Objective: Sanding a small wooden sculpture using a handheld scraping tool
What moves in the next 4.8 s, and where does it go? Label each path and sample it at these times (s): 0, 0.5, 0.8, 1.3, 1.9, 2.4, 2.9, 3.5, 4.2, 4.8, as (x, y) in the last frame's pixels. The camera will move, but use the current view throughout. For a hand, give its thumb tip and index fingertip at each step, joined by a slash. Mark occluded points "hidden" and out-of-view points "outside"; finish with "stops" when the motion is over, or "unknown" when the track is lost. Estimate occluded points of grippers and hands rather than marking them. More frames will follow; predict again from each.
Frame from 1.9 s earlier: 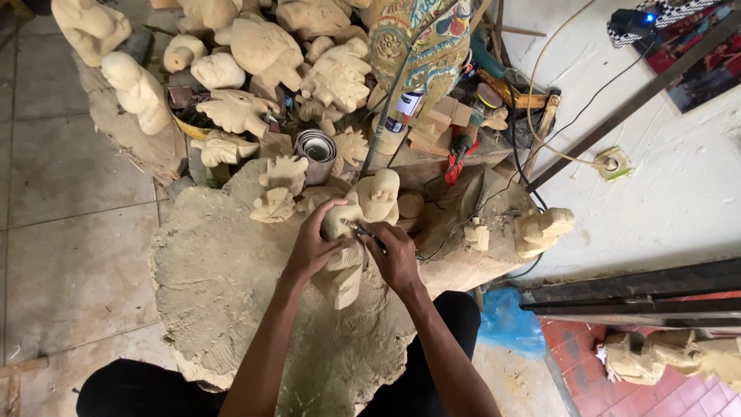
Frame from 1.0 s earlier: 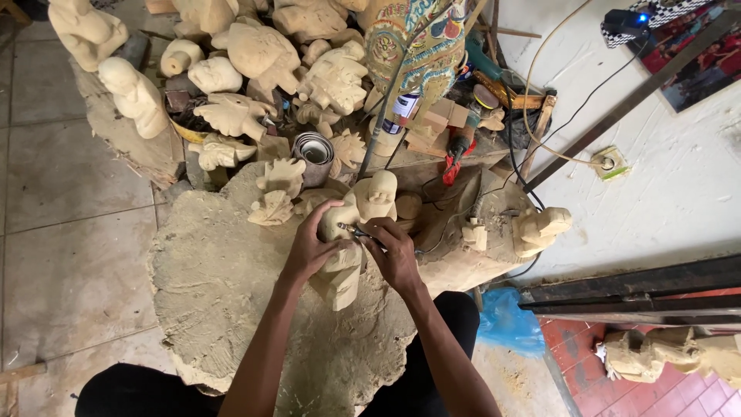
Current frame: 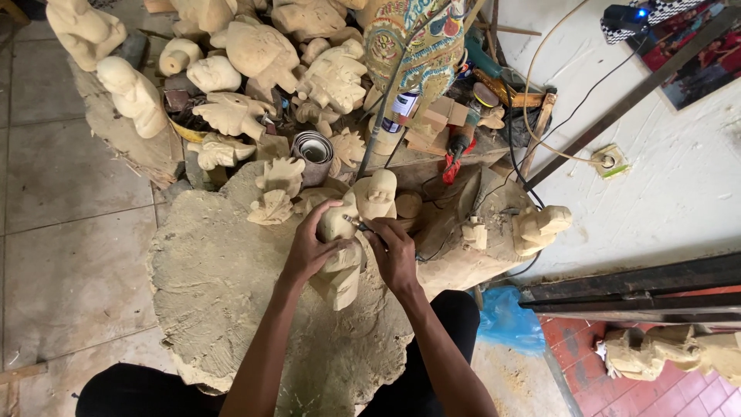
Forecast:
left hand: (355, 241)/(340, 202) (356, 242)/(340, 202) (354, 241)/(340, 201) (350, 238)/(337, 201) (350, 233)/(339, 197) (340, 215)/(348, 202) (333, 213)/(340, 197) stops

